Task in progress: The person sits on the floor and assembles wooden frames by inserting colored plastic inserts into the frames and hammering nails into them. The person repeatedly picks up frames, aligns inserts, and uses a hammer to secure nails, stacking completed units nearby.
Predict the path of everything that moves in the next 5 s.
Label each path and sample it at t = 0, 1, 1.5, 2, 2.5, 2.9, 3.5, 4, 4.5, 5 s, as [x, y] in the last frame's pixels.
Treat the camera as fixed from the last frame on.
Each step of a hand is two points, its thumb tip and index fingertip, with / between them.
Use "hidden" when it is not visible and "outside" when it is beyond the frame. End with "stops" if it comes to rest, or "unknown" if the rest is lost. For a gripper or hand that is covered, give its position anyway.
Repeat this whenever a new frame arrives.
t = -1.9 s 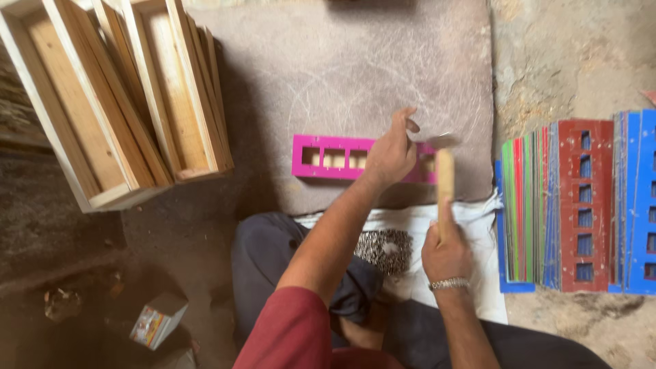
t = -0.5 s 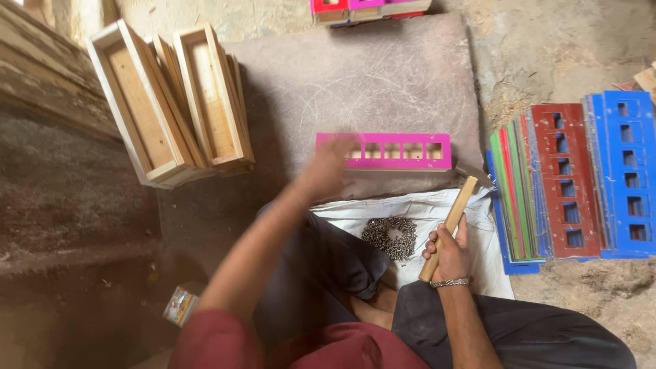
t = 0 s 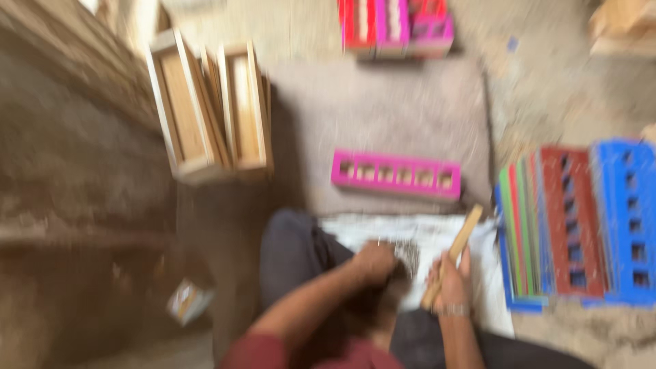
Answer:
hammer with wooden handle: [461, 241] [462, 248] [476, 244] [394, 205] [376, 185] [379, 179] [460, 184] [385, 183] [368, 184] [446, 233]
left hand: [385, 274]/[386, 268] [356, 179]/[363, 171] [354, 162]/[356, 160] [357, 164]/[357, 161] [354, 163]/[345, 146] [353, 162]/[341, 145] [345, 162]/[337, 147] [341, 162]/[335, 150] [341, 165]/[335, 153] [368, 193]/[378, 155]
right hand: [444, 255]/[459, 240] [447, 259]/[465, 243] [446, 269]/[480, 257] [388, 243]/[402, 217] [378, 219]/[387, 193] [377, 215]/[386, 187] [415, 192]/[428, 180] [375, 218]/[388, 193] [373, 218]/[378, 191] [430, 273]/[453, 248]

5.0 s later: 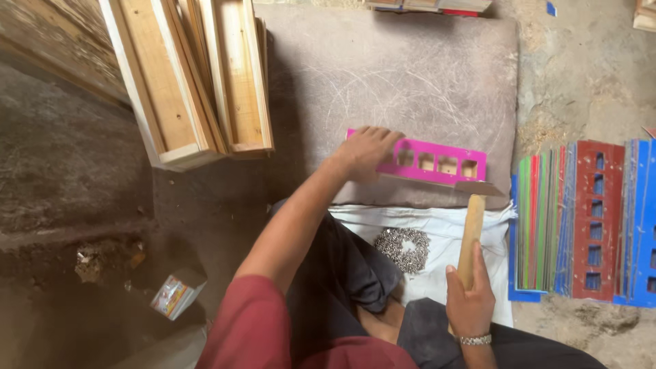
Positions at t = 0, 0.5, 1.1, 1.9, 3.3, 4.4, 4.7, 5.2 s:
hammer with wooden handle: [473, 231] [485, 250] [486, 252] [460, 212] [484, 227] [482, 235] [482, 227] [484, 212]
wooden frame with pink six-hole panel: [416, 159] [409, 159] [408, 167] [412, 178] [402, 162] [402, 162] [402, 162] [395, 165]
left hand: [384, 175]/[401, 133] [416, 220]/[412, 176] [409, 198]/[417, 157] [421, 195]/[412, 171] [405, 268]/[409, 265] [440, 147]/[445, 146] [442, 150]/[446, 148] [442, 154]/[444, 151]
right hand: [450, 272]/[479, 248] [461, 267]/[492, 248] [461, 266]/[491, 247] [449, 256]/[468, 226] [463, 249]/[493, 222] [469, 249]/[487, 230] [466, 247]/[484, 228] [467, 245]/[493, 220]

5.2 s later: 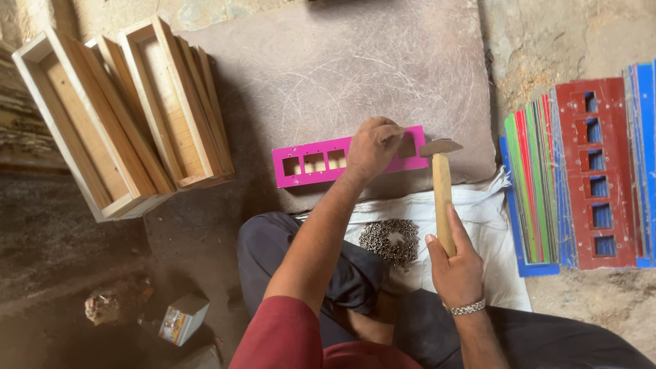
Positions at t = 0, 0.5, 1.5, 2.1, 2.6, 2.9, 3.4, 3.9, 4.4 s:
hammer with wooden handle: [443, 195] [432, 166] [434, 174] [434, 160] [432, 157] [424, 169] [462, 224] [464, 227] [465, 231]
left hand: [400, 133]/[402, 130] [398, 133]/[386, 106] [395, 134]/[382, 105] [384, 127]/[378, 108] [385, 128]/[378, 110] [385, 129]/[379, 111] [399, 248]/[400, 242] [394, 260]/[392, 253] [399, 257]/[400, 253]
right hand: [429, 233]/[453, 201] [421, 212]/[440, 179] [424, 213]/[443, 179] [427, 200]/[445, 174] [422, 199]/[438, 170] [418, 212]/[434, 179] [442, 241]/[470, 214] [441, 249]/[473, 220] [444, 249]/[476, 219]

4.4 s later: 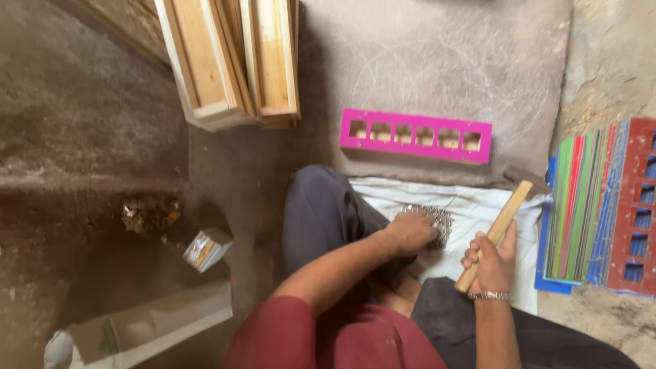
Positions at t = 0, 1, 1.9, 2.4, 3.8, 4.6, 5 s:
hammer with wooden handle: [502, 222] [505, 219] [508, 215] [511, 201] [394, 137] [411, 148] [496, 213]
left hand: [426, 237]/[428, 235] [425, 239]/[426, 238] [357, 95]/[361, 88] [364, 104]/[369, 100] [363, 105]/[353, 89] [363, 106]/[350, 87] [382, 124]/[388, 122]
right hand: [479, 234]/[512, 215] [481, 233]/[514, 215] [484, 229]/[517, 208] [476, 227]/[519, 207] [393, 178]/[405, 142] [404, 192]/[422, 160] [468, 241]/[504, 217]

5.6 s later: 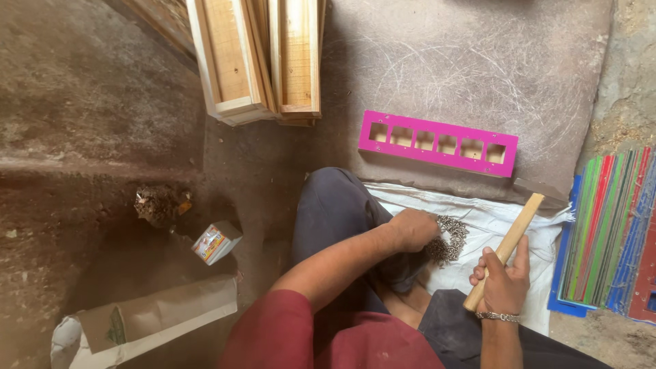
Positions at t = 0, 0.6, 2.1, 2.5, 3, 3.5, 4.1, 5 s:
hammer with wooden handle: [515, 236] [517, 237] [426, 166] [410, 150] [413, 147] [553, 208] [436, 138] [537, 237]
wooden frame with pink six-hole panel: [438, 144] [438, 144] [436, 143] [436, 142] [437, 140] [433, 139] [435, 140] [459, 124]
left hand: [425, 241]/[432, 240] [439, 215]/[450, 208] [386, 118]/[389, 113] [384, 116]/[371, 82] [384, 115]/[366, 80] [366, 111]/[360, 79] [368, 112]/[364, 86] [423, 155]/[419, 121]
right hand: [484, 254]/[523, 236] [488, 251]/[527, 234] [416, 208]/[436, 177] [408, 193]/[422, 159] [409, 192]/[423, 158] [442, 187]/[470, 155] [414, 173]/[425, 156] [504, 257]/[546, 236]

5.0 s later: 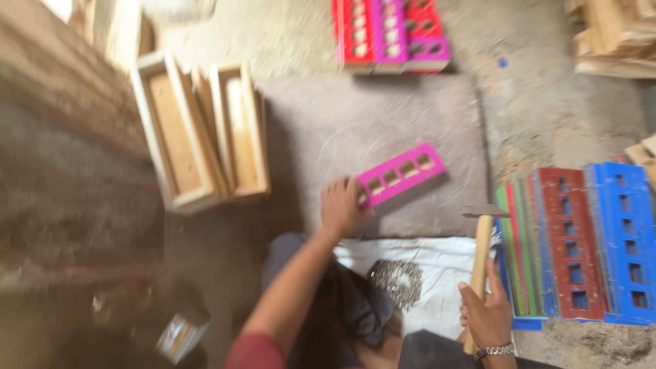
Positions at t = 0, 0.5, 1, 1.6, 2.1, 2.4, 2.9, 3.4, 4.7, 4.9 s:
hammer with wooden handle: [481, 261] [461, 248] [451, 223] [442, 224] [443, 230] [445, 249] [448, 249] [441, 248] [439, 272] [441, 273]
wooden frame with pink six-hole panel: [390, 179] [407, 185] [469, 30] [425, 17] stops
open wooden tray frame: [173, 128] [173, 128] [173, 128] [173, 128] [168, 116] [201, 122] [386, 186] [374, 188] [370, 190] [367, 190]
left hand: [370, 210]/[359, 182] [386, 246]/[394, 207] [453, 101]/[452, 73] [437, 117]/[429, 107] [209, 149]/[181, 139] [230, 149]/[216, 148] [353, 216]/[361, 201] [359, 185]/[350, 178] [351, 202]/[353, 177] [318, 206]/[307, 185]
right hand: [459, 287]/[489, 259] [446, 260]/[467, 243] [432, 247]/[453, 234] [428, 244]/[449, 232] [428, 253]/[447, 235] [431, 269]/[449, 249] [435, 262]/[452, 242] [433, 256]/[430, 250] [424, 292]/[448, 263] [424, 292]/[448, 264]

